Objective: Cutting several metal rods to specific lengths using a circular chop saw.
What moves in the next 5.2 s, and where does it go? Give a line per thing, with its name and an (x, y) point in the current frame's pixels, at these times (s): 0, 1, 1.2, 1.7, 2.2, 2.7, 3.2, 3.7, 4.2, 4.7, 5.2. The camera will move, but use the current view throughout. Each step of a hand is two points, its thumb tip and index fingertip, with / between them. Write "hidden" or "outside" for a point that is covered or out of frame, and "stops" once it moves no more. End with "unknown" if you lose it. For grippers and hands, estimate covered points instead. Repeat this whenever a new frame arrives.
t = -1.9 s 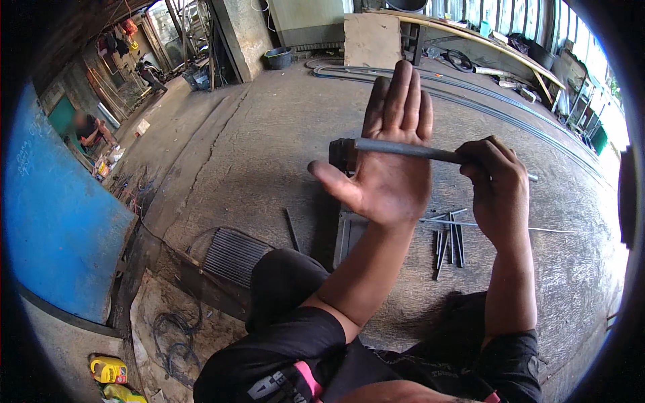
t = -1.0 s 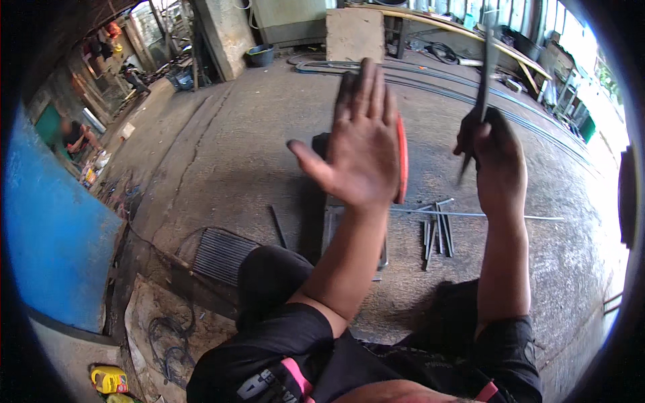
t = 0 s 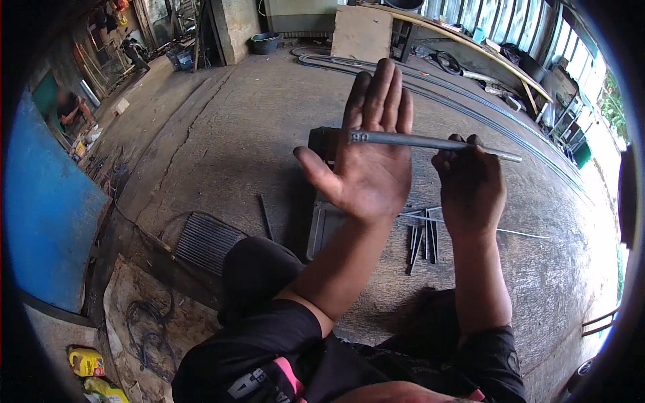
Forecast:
short steel rod: (436, 144) (416, 166) (427, 171) (404, 229) (376, 245) (378, 246) (378, 243) (376, 243) (379, 238) (380, 232) (377, 245)
red chop saw: (331, 156) (331, 156) (331, 156) (382, 159) (383, 158) (379, 160) stops
left hand: (292, 150)/(362, 70) (420, 152)/(428, 154) (432, 152)/(438, 154) (380, 124)/(374, 129) (374, 120)/(374, 122) (368, 116)/(367, 116) stops
right hand: (481, 150)/(469, 139) (423, 185)/(402, 191) (432, 181)/(416, 187) (404, 225)/(401, 226) (380, 235)/(375, 241) (380, 238)/(372, 240) (378, 235)/(372, 240) (376, 234)/(371, 239) (377, 233)/(377, 233) (378, 234)/(381, 234) (377, 232)/(370, 240)

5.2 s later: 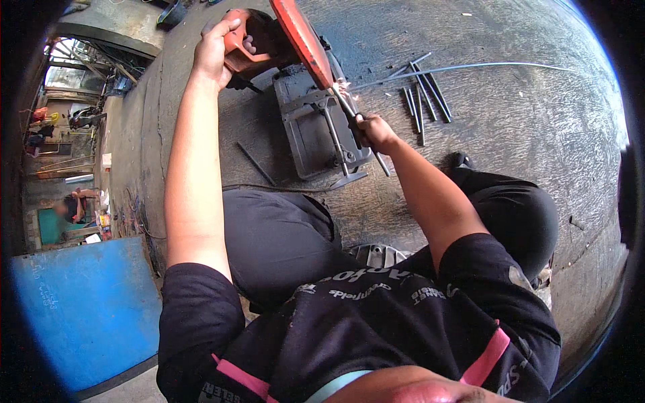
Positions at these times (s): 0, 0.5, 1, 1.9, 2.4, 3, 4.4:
short steel rod: (363, 131) (366, 126) (367, 129) (366, 130) (369, 109) (390, 63) (392, 79)
right hand: (355, 117)/(352, 129) (362, 112)/(358, 121) (358, 118)/(359, 121) (356, 116)/(358, 122) (363, 108)/(365, 111) (379, 63)/(394, 68) (393, 81)/(393, 82)

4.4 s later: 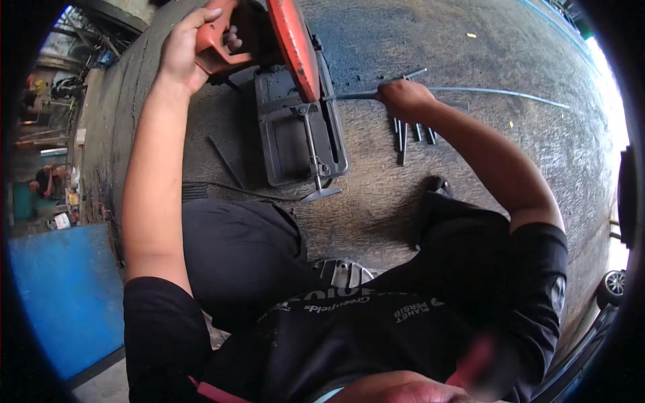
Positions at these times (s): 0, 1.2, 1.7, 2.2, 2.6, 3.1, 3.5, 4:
short steel rod: (383, 96) (377, 92) (379, 90) (378, 89) (377, 90) (377, 90) (373, 88) (371, 87)
right hand: (385, 99)/(384, 99) (363, 95)/(362, 95) (362, 93)/(359, 92) (360, 92)/(356, 90) (361, 93)/(356, 90) (360, 92)/(354, 90) (360, 91)/(360, 89) (355, 90)/(352, 89)

